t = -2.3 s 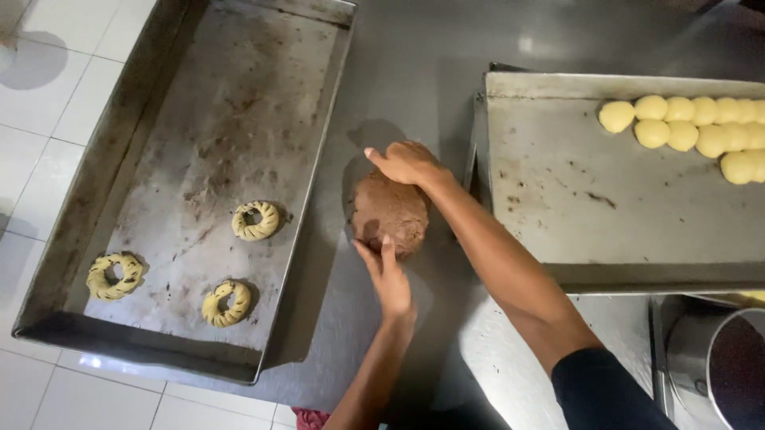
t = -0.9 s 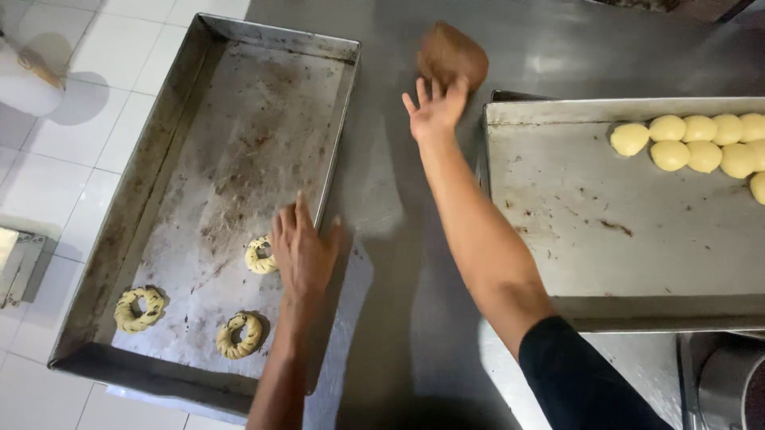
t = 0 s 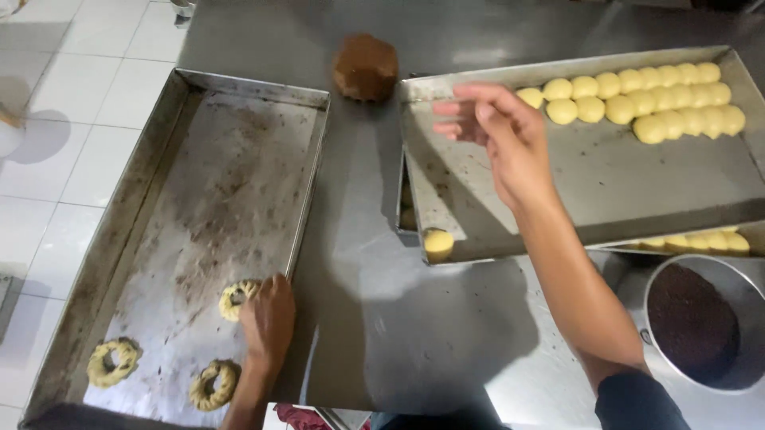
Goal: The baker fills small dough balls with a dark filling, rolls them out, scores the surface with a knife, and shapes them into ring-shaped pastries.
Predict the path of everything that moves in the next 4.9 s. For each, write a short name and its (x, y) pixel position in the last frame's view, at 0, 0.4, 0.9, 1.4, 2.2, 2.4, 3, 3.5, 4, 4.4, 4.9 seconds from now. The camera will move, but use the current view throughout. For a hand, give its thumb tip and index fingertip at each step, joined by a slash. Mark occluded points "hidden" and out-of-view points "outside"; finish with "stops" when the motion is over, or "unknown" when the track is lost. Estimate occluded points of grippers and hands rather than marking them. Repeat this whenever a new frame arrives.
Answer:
stained metal tray with ring pastries: (197, 251) (241, 264) (278, 270) (356, 264) stops
metal tray with yellow dough balls: (586, 155) (598, 159) (603, 184) stops
yellow dough piece: (439, 244) (439, 244) (439, 244) (430, 247) (526, 299) (530, 368) (552, 376) (555, 367) (564, 373) (645, 374) (625, 300)
round metal pot of chocolate sprinkles: (705, 322) (705, 322) (705, 322) (678, 333) (739, 358) stops
left hand: (285, 285)/(281, 291) (330, 309)/(324, 315) (351, 290)/(345, 297) (428, 231)/(427, 218) (521, 289)/(521, 254) (529, 360)/(530, 337) (527, 341)/(541, 359) (549, 349)/(553, 356) (553, 335)/(554, 349) (551, 320)/(574, 335) (595, 344)/(584, 350)
right hand: (483, 102)/(458, 94) (564, 204)/(539, 191) (627, 322)/(610, 307) (736, 383)/outside (632, 365)/(620, 343) (547, 388)/(536, 362) (572, 393)/(577, 374) (563, 375)/(563, 353) (589, 387)/(577, 373) (675, 386)/(652, 364) (621, 324)/(615, 311)

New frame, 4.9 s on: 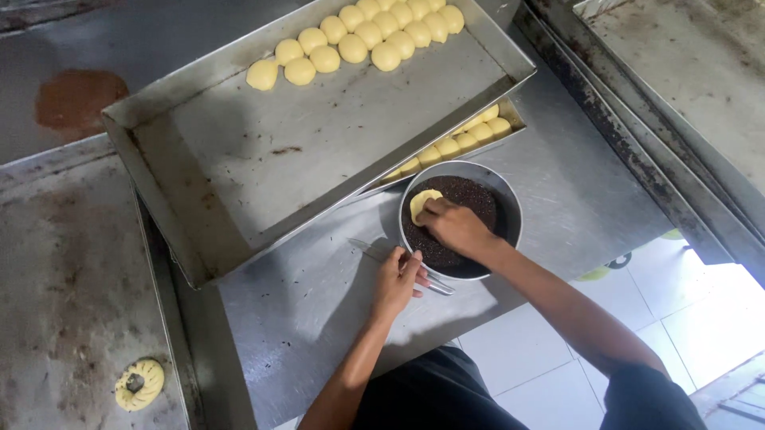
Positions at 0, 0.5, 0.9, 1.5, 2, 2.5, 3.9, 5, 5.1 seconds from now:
yellow dough piece: (424, 205) (426, 211) (450, 202) (371, 264) (316, 273) (316, 278) (316, 276) (323, 282) (324, 280)
left hand: (419, 255)/(417, 264) (421, 251)/(419, 260) (405, 253)/(405, 268) (342, 272)/(344, 265) (294, 279)/(286, 267) (331, 325)/(321, 301) (330, 311)/(319, 288) (336, 317)/(319, 289) (338, 319)/(322, 288)
right hand: (431, 227)/(422, 219) (433, 232)/(424, 222) (459, 194)/(451, 191) (392, 255)/(379, 244) (360, 302)/(346, 284) (354, 313)/(337, 293) (335, 304)/(332, 287) (340, 313)/(333, 278) (343, 315)/(332, 285)

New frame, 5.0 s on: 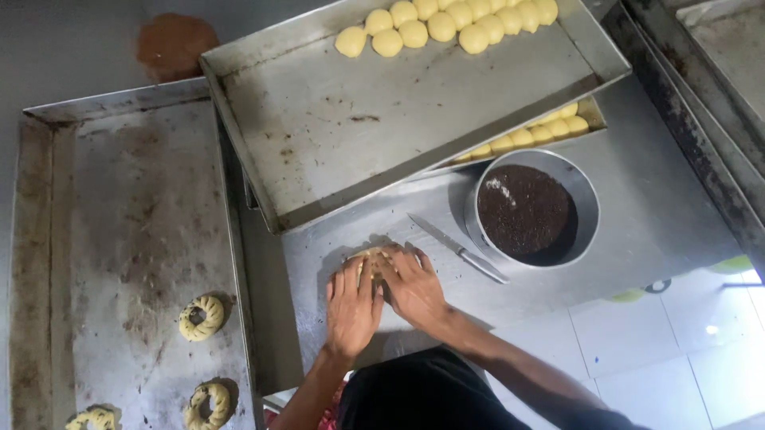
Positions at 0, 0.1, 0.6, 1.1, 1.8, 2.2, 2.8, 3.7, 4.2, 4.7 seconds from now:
yellow dough piece: (372, 256) (372, 254) (373, 254) (375, 259) (374, 268) (375, 277) (382, 275) (362, 272) (386, 291) (381, 265)
left hand: (380, 292)/(367, 262) (381, 294)/(369, 261) (385, 297)/(372, 267) (385, 304)/(372, 273) (384, 306)/(373, 277) (385, 311)/(374, 285) (377, 296)/(360, 255) (355, 281)/(331, 247) (329, 298)/(308, 272) (343, 282)/(327, 255)
right hand: (384, 288)/(382, 253) (386, 291)/(380, 260) (389, 297)/(381, 263) (395, 299)/(384, 270) (394, 307)/(385, 281) (410, 289)/(395, 271) (468, 233)/(463, 207) (361, 275)/(355, 234) (364, 336)/(349, 293) (465, 262)/(476, 241)

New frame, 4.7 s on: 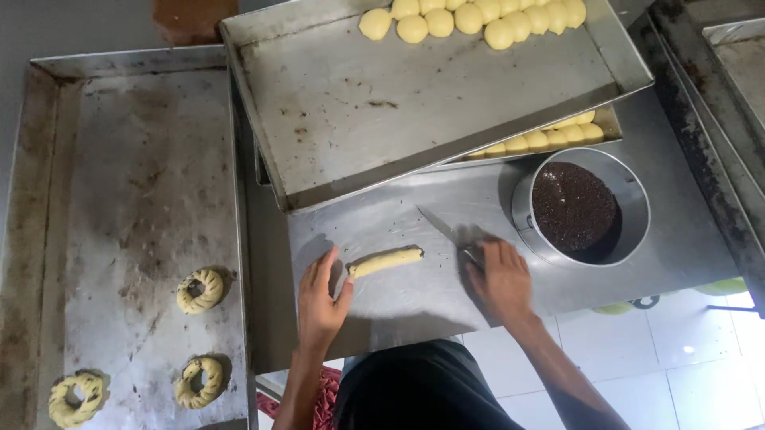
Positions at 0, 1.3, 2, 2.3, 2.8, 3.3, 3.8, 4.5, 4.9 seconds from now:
yellow dough piece: (386, 260) (398, 263) (391, 244) (397, 274) (393, 254) (392, 253) stops
small steel knife: (461, 245) (486, 225) (486, 225) (486, 225) (486, 225) (486, 225) (487, 227) (412, 274) (388, 280)
left hand: (347, 275)/(333, 246) (416, 286)/(397, 244) (388, 258)/(372, 220) (370, 313)/(362, 280) (345, 270)/(346, 259) (347, 272)/(345, 256) (456, 284)/(449, 240) (340, 270)/(337, 256) (340, 269)/(338, 256)
right hand: (468, 265)/(481, 245) (397, 289)/(393, 252) (398, 251)/(405, 210) (441, 292)/(433, 267) (443, 252)/(440, 245) (442, 253)/(440, 236) (496, 265)/(498, 226) (440, 305)/(424, 276) (432, 307)/(392, 278)

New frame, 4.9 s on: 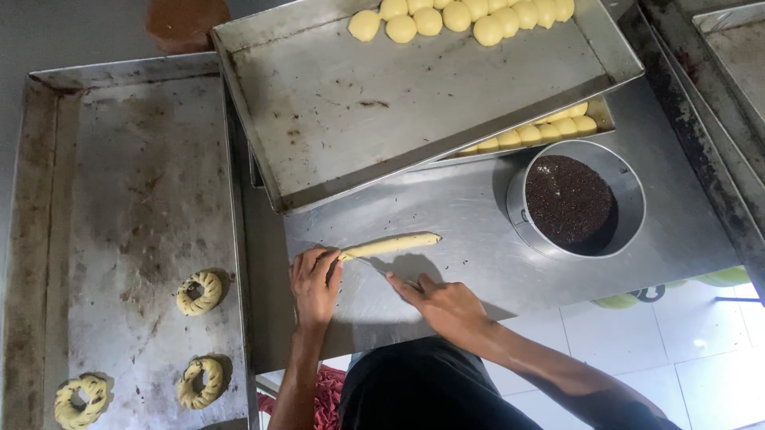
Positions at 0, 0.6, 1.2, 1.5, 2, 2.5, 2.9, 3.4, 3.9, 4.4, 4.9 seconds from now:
small steel knife: (387, 275) (392, 270) (404, 266) (408, 268) (419, 264) (428, 264) (436, 264) (448, 262) (458, 260) (461, 260) (490, 229)
right hand: (431, 302)/(391, 273) (437, 294)/(397, 266) (447, 291)/(404, 266) (455, 289)/(410, 269) (461, 289)/(420, 264) (470, 289)/(430, 265) (478, 289)/(437, 264) (485, 286)/(450, 264) (493, 289)/(460, 267) (503, 293)/(460, 266) (509, 262)/(491, 236)

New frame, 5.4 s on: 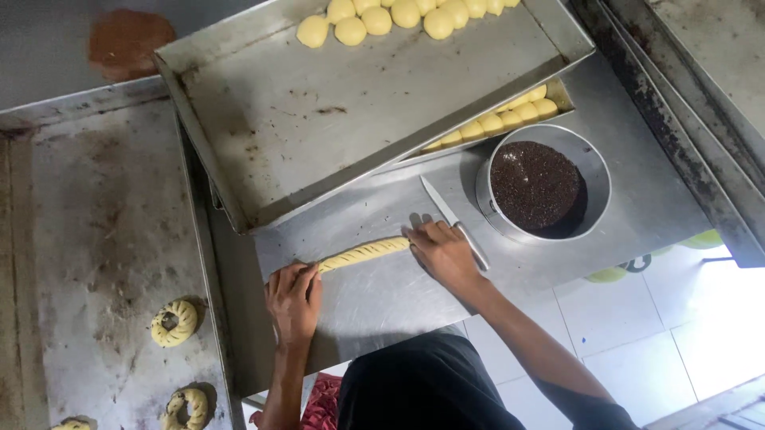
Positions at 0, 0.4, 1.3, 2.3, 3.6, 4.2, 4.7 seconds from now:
yellow dough piece: (363, 252) (362, 252) (358, 268) (361, 270) (365, 266) stops
left hand: (320, 274)/(315, 264) (309, 273)/(302, 268) (319, 276)/(274, 257) (293, 297)/(287, 302) (352, 242)/(356, 243) (348, 241)/(352, 244) (347, 242)/(339, 236)
right hand: (415, 247)/(409, 230) (416, 243)/(411, 235) (397, 252)/(413, 207) (435, 238)/(436, 239) (353, 245)/(358, 236) (360, 234)/(359, 238) (357, 244)/(354, 240)

